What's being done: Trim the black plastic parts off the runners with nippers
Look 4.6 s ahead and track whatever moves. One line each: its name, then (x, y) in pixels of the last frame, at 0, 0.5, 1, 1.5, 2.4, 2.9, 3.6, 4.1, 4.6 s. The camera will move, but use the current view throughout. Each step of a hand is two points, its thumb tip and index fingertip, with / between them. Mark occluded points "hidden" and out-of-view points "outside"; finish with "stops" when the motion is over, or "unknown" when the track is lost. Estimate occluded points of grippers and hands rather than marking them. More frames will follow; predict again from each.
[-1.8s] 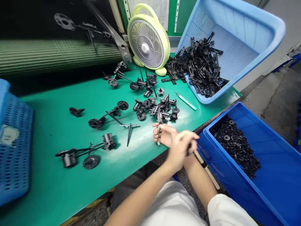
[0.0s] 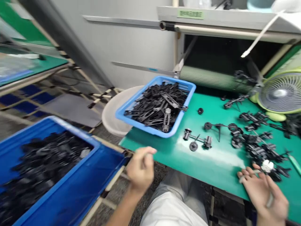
metal nippers with grey handles: (264, 173) (269, 171) (270, 169) (270, 170) (272, 170) (271, 170) (267, 172) (239, 193) (239, 190)
black runner with two blocks and a disc: (197, 139) (205, 142) (210, 151) (198, 145) (209, 144) (217, 141) (205, 144) stops
black plastic block part: hidden hidden hidden hidden hidden hidden (193, 136) (218, 183) (221, 184)
left hand: (149, 152)/(150, 144) (202, 136)/(197, 134) (206, 144)/(203, 145) (189, 132)/(186, 132) (219, 150)/(215, 147) (208, 135)/(211, 141) (197, 136)/(198, 138) (225, 168)/(223, 182) (224, 168)/(224, 182)
right hand: (269, 175)/(256, 166) (271, 174)/(262, 166) (272, 174)/(263, 166) (273, 174)/(263, 166) (275, 175)/(263, 167) (274, 175)/(262, 166) (263, 176)/(254, 166) (240, 196)/(237, 175) (237, 195)/(238, 174)

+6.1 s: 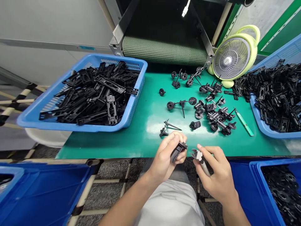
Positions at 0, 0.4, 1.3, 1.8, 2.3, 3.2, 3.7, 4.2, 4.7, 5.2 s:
metal nippers with grey handles: (200, 158) (192, 167) (196, 165) (230, 135) (229, 138) (228, 142) (188, 159) (184, 156) (185, 155) (184, 140)
black runner with two blocks and a disc: (168, 126) (168, 126) (168, 126) (168, 126) (168, 126) (169, 127) (182, 145) (185, 146) (186, 147) hidden
black plastic block part: (195, 125) (195, 125) (195, 125) (199, 126) (89, 176) hidden hidden hidden hidden hidden
black plastic block part: (178, 151) (179, 161) (183, 156) hidden hidden hidden hidden hidden hidden hidden
left hand: (182, 135)/(181, 145) (176, 140)/(178, 155) (180, 139)/(182, 150) (201, 129)/(196, 125) (98, 175)/(109, 165) (168, 134)/(168, 127) (171, 135)/(171, 144) stops
right hand: (199, 160)/(196, 146) (194, 170)/(190, 154) (200, 166)/(194, 153) (224, 136)/(224, 131) unknown

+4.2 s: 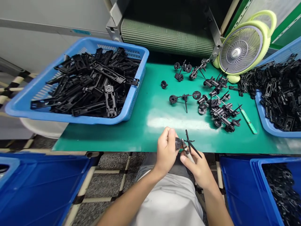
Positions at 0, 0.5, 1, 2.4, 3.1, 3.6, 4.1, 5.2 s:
metal nippers with grey handles: (187, 152) (188, 150) (187, 135) (221, 133) (223, 130) (223, 130) hidden (219, 130)
black runner with two discs and a block: (182, 70) (182, 70) (182, 70) (182, 70) (182, 70) (182, 70) (182, 70) (190, 93)
black plastic disc part: hidden hidden hidden outside (182, 167) (291, 198) hidden hidden
right hand: (181, 157)/(182, 160) (180, 159)/(184, 161) (183, 143)/(184, 145) (220, 139)/(212, 134) (221, 136)/(212, 129) (226, 131)/(216, 126) unknown

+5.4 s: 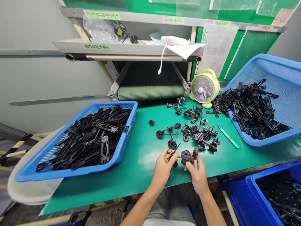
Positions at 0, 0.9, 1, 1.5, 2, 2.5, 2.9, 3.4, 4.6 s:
metal nippers with grey handles: (195, 158) (203, 150) (202, 150) (202, 151) (183, 146) (186, 152) (181, 153) (174, 159) (177, 150)
black runner with two discs and a block: (178, 154) (187, 157) (187, 157) (187, 160) (172, 162) (170, 159) (152, 160) (160, 166) (174, 149)
black runner with molded parts: (179, 105) (179, 104) (178, 108) (169, 118) stops
left hand: (178, 152)/(175, 147) (182, 112)/(181, 110) (179, 117)/(178, 115) (166, 125)/(169, 125) (165, 159)/(165, 160) (174, 168)/(172, 166) (154, 165)/(161, 168) (167, 180)/(169, 168) (146, 160)/(157, 171)
right hand: (187, 163)/(188, 157) (196, 155)/(198, 149) (195, 155)/(198, 149) (196, 153)/(196, 151) (180, 155)/(180, 152) (176, 160)/(180, 154) (170, 163)/(173, 158) (167, 164)/(169, 161) (178, 154)/(174, 147)

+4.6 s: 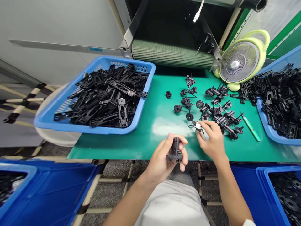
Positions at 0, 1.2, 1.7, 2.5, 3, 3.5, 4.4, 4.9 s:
metal nippers with grey handles: (200, 129) (194, 167) (227, 139) (226, 139) (227, 138) (198, 160) (201, 156) (201, 157)
black runner with two discs and a block: (193, 124) (193, 124) (193, 124) (193, 124) (191, 122) (178, 129) (200, 138) (203, 144)
black plastic block part: (175, 151) (176, 164) (99, 180) hidden hidden hidden hidden hidden
left hand: (175, 133)/(184, 146) (181, 145)/(189, 157) (83, 171)/(97, 173) (194, 142)/(186, 128) (187, 129)/(185, 118) (173, 132)/(179, 136) (195, 147)/(194, 140) (194, 145)/(194, 144)
right hand: (199, 133)/(197, 124) (199, 169)/(190, 155) (216, 142)/(218, 137) (223, 141)/(222, 134) (220, 144)/(219, 137) (192, 164)/(188, 157) (196, 159)/(192, 155) (196, 161)/(195, 164)

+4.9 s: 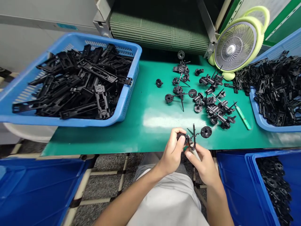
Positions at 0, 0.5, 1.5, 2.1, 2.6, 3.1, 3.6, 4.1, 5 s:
metal nippers with grey handles: (192, 148) (183, 132) (196, 140) (190, 153) (190, 153) (191, 145) (208, 122) (214, 124) hidden
black runner with two discs and a block: (194, 135) (181, 122) (188, 123) (194, 148) (192, 136) (191, 132) (180, 110) (180, 110) (181, 113)
pair of black plastic discs: hidden hidden hidden hidden hidden hidden (160, 129) outside hidden
left hand: (184, 136)/(185, 135) (172, 123)/(173, 121) (173, 118)/(177, 119) (179, 138)/(178, 143) (179, 141)/(175, 145) (178, 136)/(176, 141) (159, 122)/(163, 117) outside (186, 121)/(182, 118)
right hand: (187, 152)/(186, 155) (177, 137)/(180, 140) (192, 145)/(189, 141) (182, 153)/(179, 153) (184, 156)/(182, 155) (182, 149)/(185, 151) (204, 126)/(199, 123) (215, 125)/(209, 121) unknown

